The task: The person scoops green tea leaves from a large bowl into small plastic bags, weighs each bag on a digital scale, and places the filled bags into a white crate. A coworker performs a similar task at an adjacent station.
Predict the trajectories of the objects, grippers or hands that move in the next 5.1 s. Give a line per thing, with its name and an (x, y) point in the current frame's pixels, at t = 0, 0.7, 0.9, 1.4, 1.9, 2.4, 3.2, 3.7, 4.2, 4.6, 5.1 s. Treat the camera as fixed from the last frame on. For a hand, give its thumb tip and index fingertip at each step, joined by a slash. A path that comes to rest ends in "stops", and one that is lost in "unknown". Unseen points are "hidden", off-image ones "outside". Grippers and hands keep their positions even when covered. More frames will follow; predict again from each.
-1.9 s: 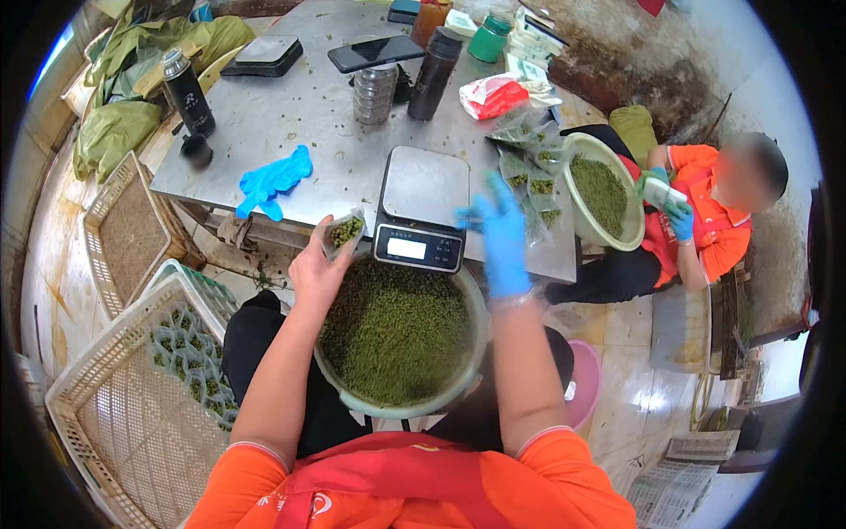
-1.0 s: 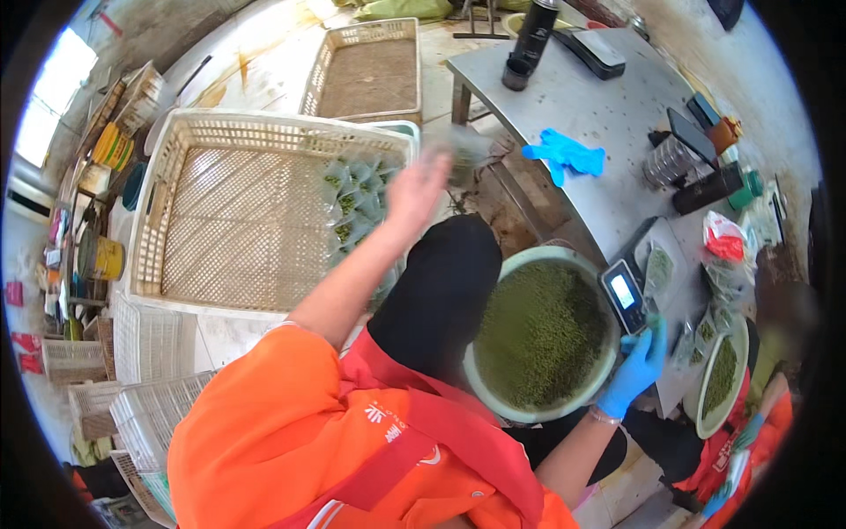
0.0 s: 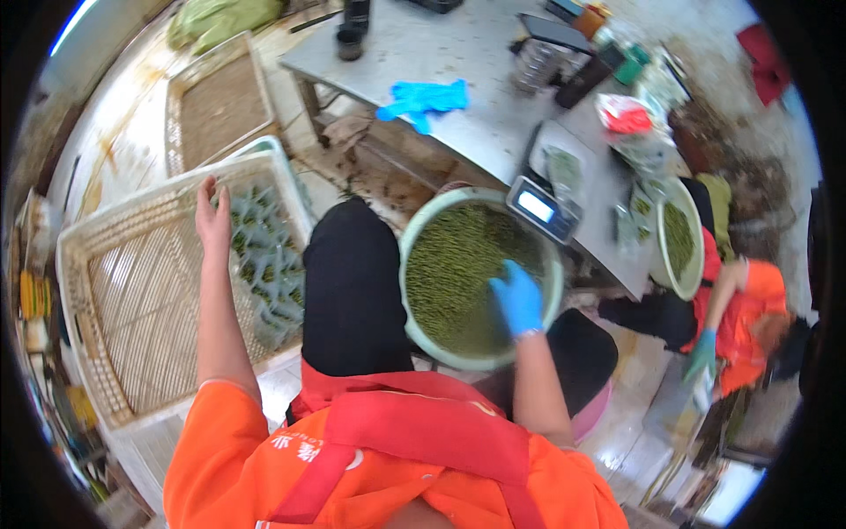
small green sprig: hidden hidden hidden hidden (519, 275) (507, 277) (499, 264) (558, 252) hidden hidden hidden
left hand: (225, 189)/(211, 178) (492, 294)/(503, 275) (492, 272)/(499, 255) (496, 262)/(502, 249) (504, 279)/(512, 266) (498, 284)/(498, 283) (500, 247)/(500, 249) (491, 240)/(490, 237) (489, 240)/(488, 237) (491, 254)/(491, 248) (495, 283)/(495, 276)
right hand: (496, 279)/(507, 264) (555, 241)/(565, 224) (552, 219)/(560, 201) (549, 219)/(555, 201) (522, 277)/(527, 268) (516, 278)/(522, 269) (508, 272)/(506, 259) (559, 256)/(559, 247) (555, 212)/(566, 187) (490, 285)/(498, 271) (511, 282)/(512, 273)

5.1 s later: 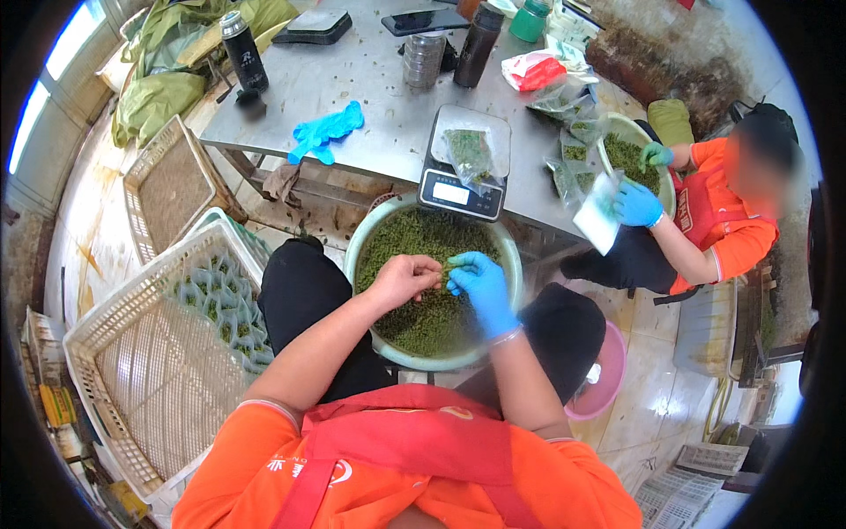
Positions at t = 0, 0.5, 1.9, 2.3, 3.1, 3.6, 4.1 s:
small green sprig: (446, 270) (456, 257) (445, 269) (444, 261) (437, 309) (479, 236) hidden
left hand: (439, 277)/(440, 270) (446, 276)/(450, 256) (440, 284)/(441, 259) (439, 276)/(437, 279) (432, 315)/(422, 313) (420, 277)/(413, 276) (423, 228)/(410, 227)
right hand: (453, 272)/(452, 263) (468, 258)/(464, 247) (448, 274)/(447, 271) (447, 267)/(444, 254) (441, 301)/(439, 295) (480, 250)/(476, 236) (482, 256)/(484, 236)

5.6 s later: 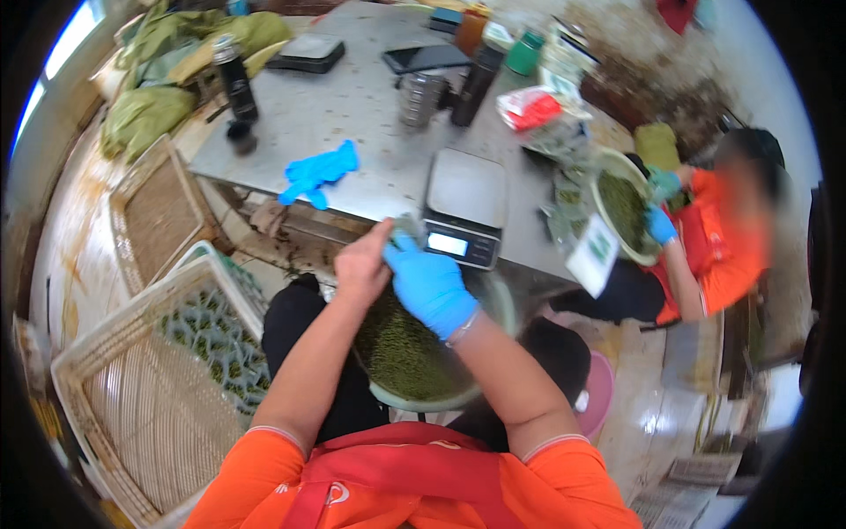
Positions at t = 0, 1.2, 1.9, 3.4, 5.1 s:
small clear bag of greens: (404, 233) (336, 240) (179, 355) hidden hidden
small clear bag of greens: (558, 227) (478, 199) (479, 198) (479, 198) (438, 202)
left hand: (388, 251)/(393, 220) (323, 237)/(326, 226) (206, 351)/(189, 357) (435, 317)/(437, 289) (399, 239)/(393, 213)
right hand: (404, 267)/(390, 249) (504, 231)/(495, 205) (449, 316)/(446, 299) (470, 285)/(471, 272) (438, 241)/(432, 226)

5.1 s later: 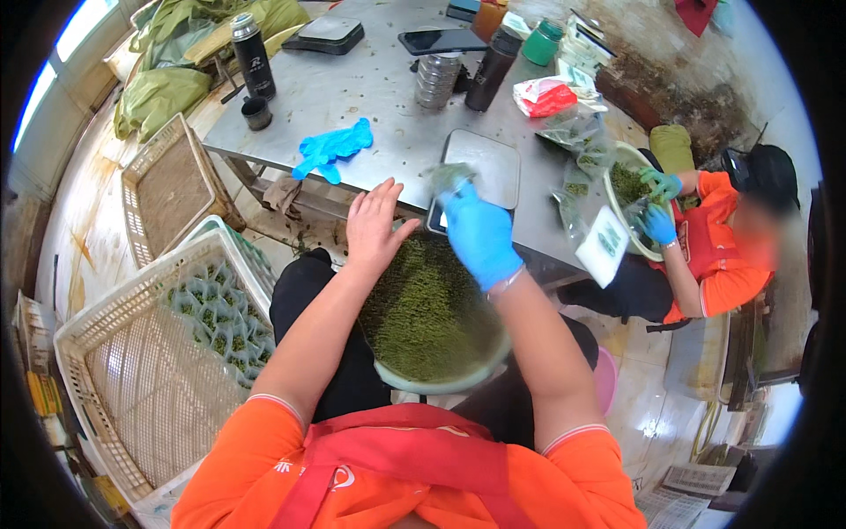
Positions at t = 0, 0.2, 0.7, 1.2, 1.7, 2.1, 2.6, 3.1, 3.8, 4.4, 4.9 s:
small clear bag of greens: (452, 180) (433, 207) (427, 206) (408, 207) (290, 225) (178, 340) hidden hidden hidden hidden hidden
small clear bag of greens: (572, 198) (572, 198) (572, 198) (572, 198) (506, 184) (500, 189) (500, 189) (500, 189) (504, 191) (501, 185) (501, 184)
left hand: (412, 217)/(406, 190) (411, 232)/(408, 202) (404, 231)/(412, 197) (418, 224)/(391, 195) (285, 241)/(273, 222) (197, 343)/(180, 350) (218, 314)/(193, 303) (442, 328)/(443, 304) (433, 310)/(434, 299) stops
right hand: (451, 219)/(446, 205) (431, 230)/(426, 219) (414, 237)/(410, 229) (587, 226)/(591, 211) (514, 214)/(508, 191) (487, 273)/(482, 258) (445, 319)/(453, 295) (464, 307)/(469, 297) (498, 242)/(501, 213) (498, 229)/(500, 210) (498, 232)/(498, 209)

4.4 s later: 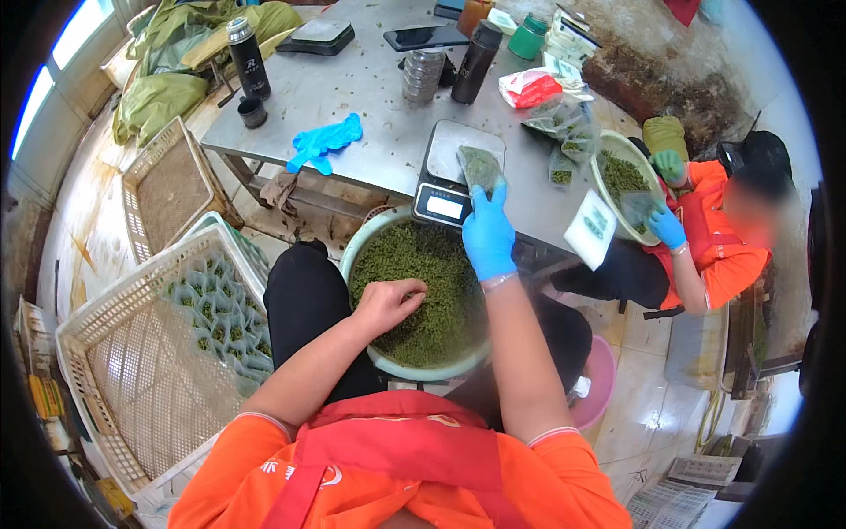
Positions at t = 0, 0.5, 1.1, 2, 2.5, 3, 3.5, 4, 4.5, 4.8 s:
green sprig cluster: hidden hidden hidden hidden hidden hidden (484, 211) (492, 221) (444, 276) (447, 280)
left hand: (421, 297)/(422, 288) (421, 295)/(422, 288) (430, 297)/(434, 279) (425, 302)/(428, 282) (422, 295)/(424, 273) (421, 293)/(424, 273) (443, 290)/(449, 255) (472, 223)/(476, 185) (438, 291)/(444, 262) (432, 289)/(433, 280)
right hand: (480, 212)/(481, 194) (481, 215)/(480, 193) (439, 284)/(442, 277) (476, 232)/(475, 230) (487, 201)/(494, 197) (475, 229)/(482, 220) (479, 206)/(483, 203) (499, 234)/(502, 227) (461, 291)/(458, 281) (465, 282)/(462, 273)

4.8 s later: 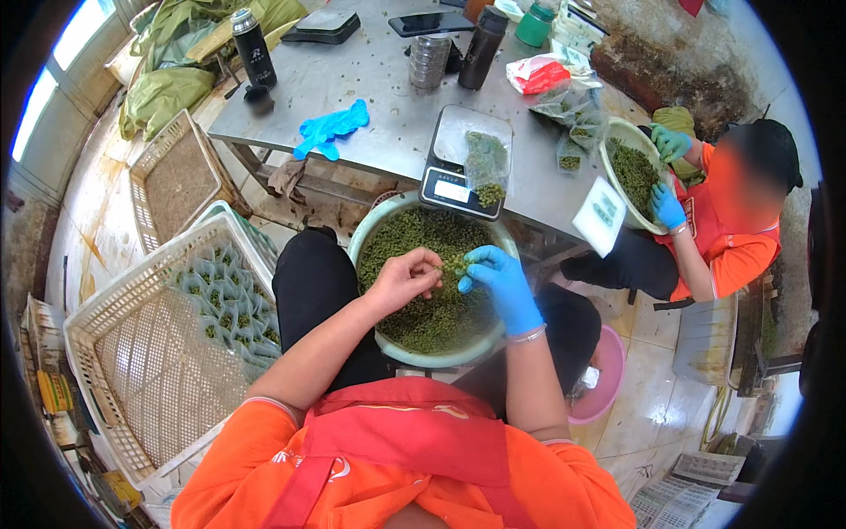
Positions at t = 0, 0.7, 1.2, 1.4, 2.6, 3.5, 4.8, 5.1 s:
green sprig cluster: (453, 266) (464, 246) (503, 233) (498, 231) (439, 284) (436, 270) hidden hidden
left hand: (438, 275)/(439, 266) (454, 289)/(458, 274) (440, 281)/(441, 282) (435, 274)/(434, 277) (427, 261)/(426, 258) (430, 257)/(429, 263) (428, 260)/(432, 256) (425, 258)/(429, 254)
right hand: (471, 267)/(468, 258) (482, 244)/(479, 237) (515, 233)/(510, 228) (513, 234)/(508, 229) (443, 275)/(438, 271) (447, 275)/(442, 265) (487, 230)/(488, 209) (485, 205)/(486, 176)

